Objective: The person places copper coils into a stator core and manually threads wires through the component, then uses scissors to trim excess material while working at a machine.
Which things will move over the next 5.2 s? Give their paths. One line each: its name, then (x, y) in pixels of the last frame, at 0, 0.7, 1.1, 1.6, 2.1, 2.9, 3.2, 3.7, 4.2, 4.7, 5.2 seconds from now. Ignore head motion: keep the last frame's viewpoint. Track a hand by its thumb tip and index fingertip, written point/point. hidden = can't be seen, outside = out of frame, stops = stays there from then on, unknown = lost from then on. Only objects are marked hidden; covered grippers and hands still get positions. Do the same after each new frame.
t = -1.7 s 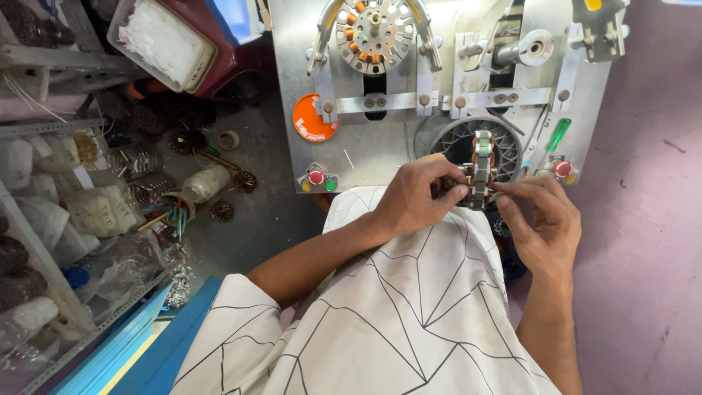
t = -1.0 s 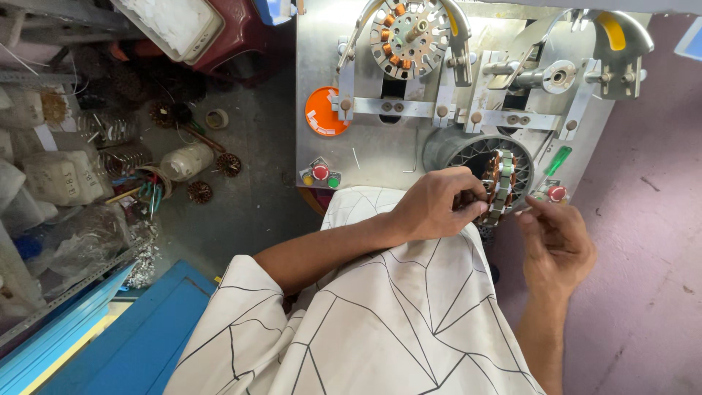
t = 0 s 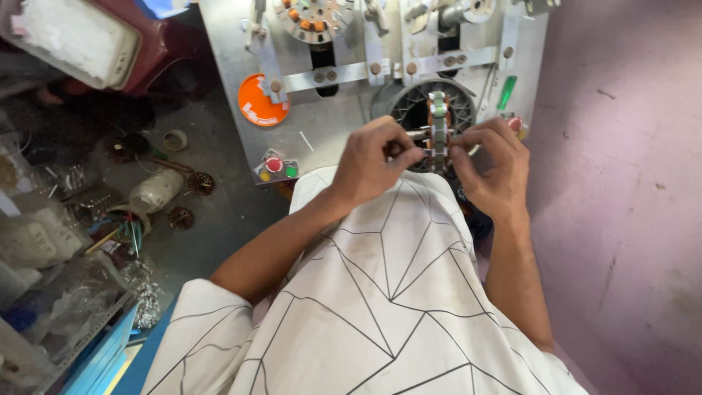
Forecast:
copper-wound stator with shaft: (439, 133) (463, 119) (462, 111) (454, 111) (454, 111) (448, 114) (439, 125) (440, 123) (434, 131) (436, 123) (442, 125)
thin white insulating sleeve: (306, 142) (306, 142) (306, 142) (350, 151) (406, 162) (415, 119) (418, 123) (370, 124) (402, 120) (436, 115) (433, 122)
thin white insulating sleeve: (429, 153) (429, 135) hidden hidden hidden hidden hidden hidden hidden hidden hidden
left hand: (420, 154)/(405, 150) (422, 141)/(420, 130) (420, 133)/(417, 129) (320, 140)/(325, 132) (396, 171)/(387, 158) (404, 119)/(402, 112) (404, 120)/(403, 115) (365, 109)/(362, 103) (435, 129)/(426, 116) (423, 124)/(416, 118) (415, 125)/(410, 122)
right hand: (456, 148)/(460, 143) (465, 146)/(473, 138) (468, 153)/(475, 147) (384, 204)/(379, 188) (419, 165)/(422, 147) (449, 141)/(455, 121) (470, 131)/(478, 119) (417, 126)/(416, 119) (432, 110)/(440, 97) (431, 117)/(443, 116) (506, 108)/(515, 116)

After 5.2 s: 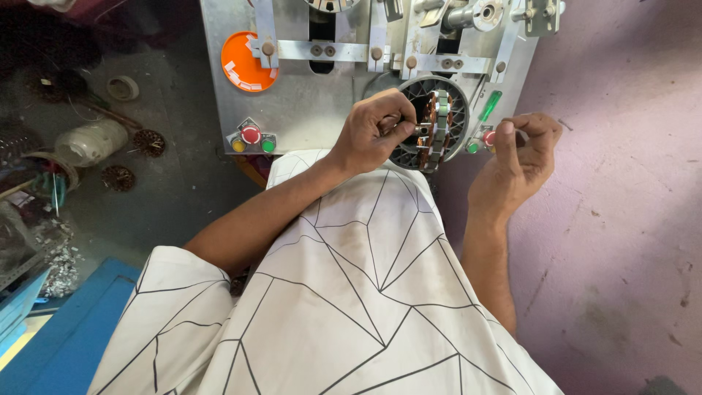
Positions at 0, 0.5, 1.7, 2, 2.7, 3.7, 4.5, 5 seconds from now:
copper-wound stator with shaft: (437, 131) (437, 129) (428, 133) (428, 132) (426, 134) (456, 139) (448, 135) (427, 145)
thin white insulating sleeve: (421, 126) (422, 127) (421, 128) (420, 127) (428, 131) (453, 143) (456, 160) (441, 152)
left hand: (411, 127)/(408, 122) (412, 127)/(409, 124) (418, 129)/(414, 124) (416, 130)/(414, 125) (417, 135)/(410, 131) (434, 158)/(485, 114) (441, 183)/(490, 134) (426, 192)/(443, 100)
right hand: (500, 123)/(506, 131) (499, 128)/(508, 134) (443, 140)/(449, 128) (445, 140)/(453, 125) (446, 142)/(453, 132) (470, 177)/(497, 164) (463, 164)/(478, 161) (455, 158)/(461, 158)

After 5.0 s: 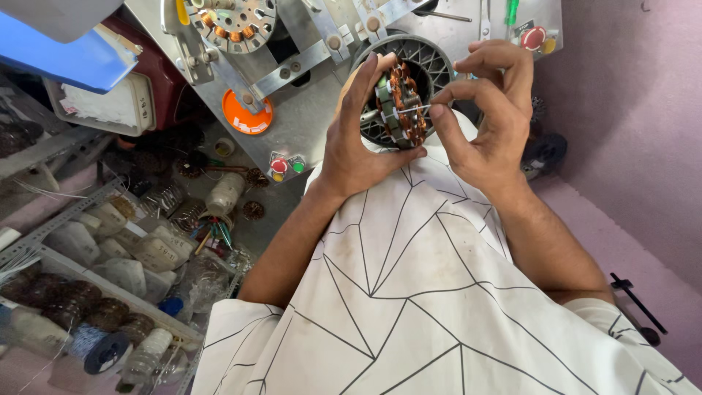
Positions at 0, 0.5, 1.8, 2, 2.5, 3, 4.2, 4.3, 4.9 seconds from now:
copper-wound stator with shaft: (401, 104) (402, 102) (407, 97) (401, 85) stops
thin white insulating sleeve: (414, 109) (414, 114) (417, 103) (416, 103) (414, 90) stops
left hand: (426, 155)/(372, 57) (409, 145)/(368, 76) (405, 108)/(408, 99) (398, 110)/(400, 103) (377, 105)/(371, 86) (382, 107)/(376, 91) stops
right hand: (433, 106)/(443, 103) (438, 112)/(444, 109) (425, 111)/(431, 104) (422, 110)/(430, 109) (439, 90)/(442, 90) stops

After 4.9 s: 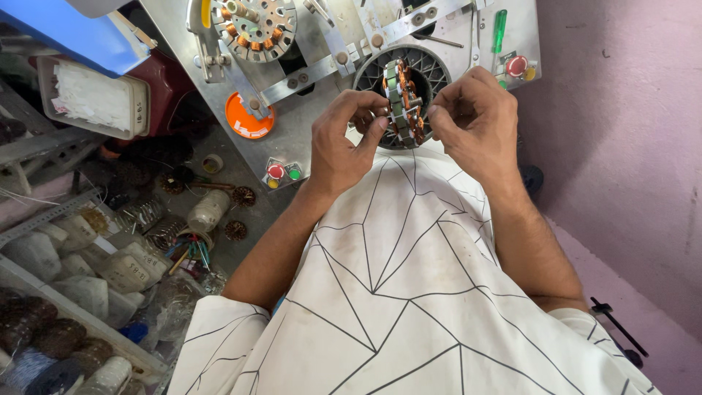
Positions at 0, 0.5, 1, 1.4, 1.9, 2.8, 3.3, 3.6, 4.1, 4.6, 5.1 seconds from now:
left hand: (385, 119)/(383, 101) (381, 126)/(416, 103) (379, 126)/(415, 106) (379, 125)/(415, 108) (380, 120)/(411, 95) (379, 126)/(413, 103) (384, 121)/(416, 107) (382, 119)/(396, 82) (383, 125)/(385, 85) (386, 130)/(381, 96) (393, 129)/(381, 102)
right hand: (435, 107)/(438, 109) (437, 112)/(441, 113) (436, 110)/(440, 114) (430, 113)/(436, 113) (439, 111)/(444, 116) (435, 112)/(442, 116) (432, 108)/(440, 111) (417, 118)/(417, 103) (426, 119)/(426, 108) (428, 113)/(431, 104) (430, 116)/(428, 104)

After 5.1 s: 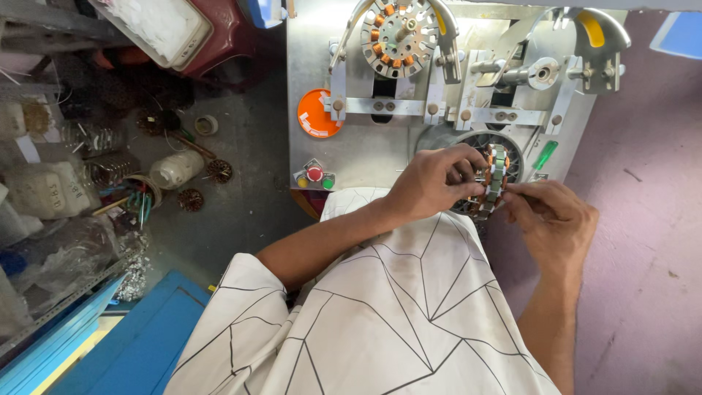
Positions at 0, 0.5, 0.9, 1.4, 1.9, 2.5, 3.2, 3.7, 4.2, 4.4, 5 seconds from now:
copper-wound stator with shaft: (494, 180) (495, 174) (510, 170) (518, 176) (521, 180) (533, 179) (521, 170) (508, 165) (492, 159) (493, 156) (492, 143)
left hand: (482, 191)/(481, 166) (463, 185)/(475, 160) (481, 179)/(480, 171) (480, 181)/(475, 174) (481, 167)/(473, 143) (546, 163)/(527, 153) (526, 178)/(528, 164) (484, 170)/(498, 134) (480, 190)/(480, 178) (485, 184)/(483, 175) (485, 164)/(485, 165)
right hand: (509, 195)/(513, 185) (506, 190)/(509, 184) (500, 205)/(518, 185) (490, 212)/(555, 163) (513, 211)/(537, 175) (481, 195)/(528, 178) (467, 190)/(559, 167) (487, 203)/(485, 191) (495, 186)/(492, 182) (497, 185)/(495, 182) (495, 169)/(498, 173)

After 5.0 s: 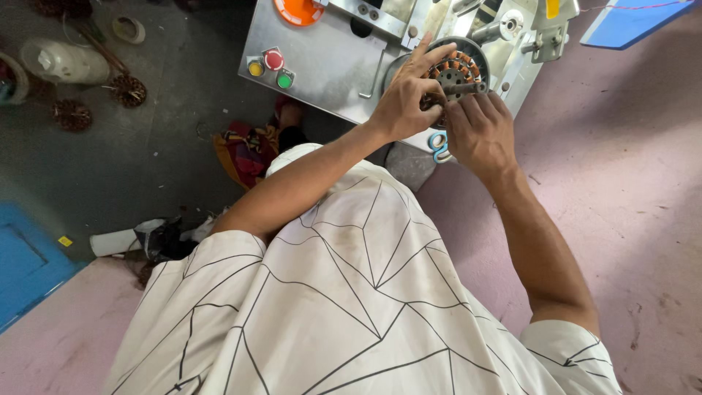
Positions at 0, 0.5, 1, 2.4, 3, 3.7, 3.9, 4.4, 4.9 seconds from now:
copper-wound stator with shaft: (453, 82) (438, 77) (440, 83) (448, 88) (452, 87) (459, 87) (451, 71) stops
left hand: (436, 107)/(436, 109) (440, 105)/(435, 105) (432, 111)/(431, 110) (433, 118)/(433, 116) (432, 122)/(435, 116) (427, 103)/(432, 97) (425, 132)/(445, 116) (438, 136)/(443, 130) (436, 130)/(438, 126)
right hand: (450, 108)/(452, 111) (448, 110)/(447, 112) (444, 115)/(447, 104) (447, 127)/(453, 129) (457, 113)/(463, 118) (446, 131)/(452, 132) (441, 121)/(446, 125) (451, 141)/(457, 140) (448, 136)/(453, 138)

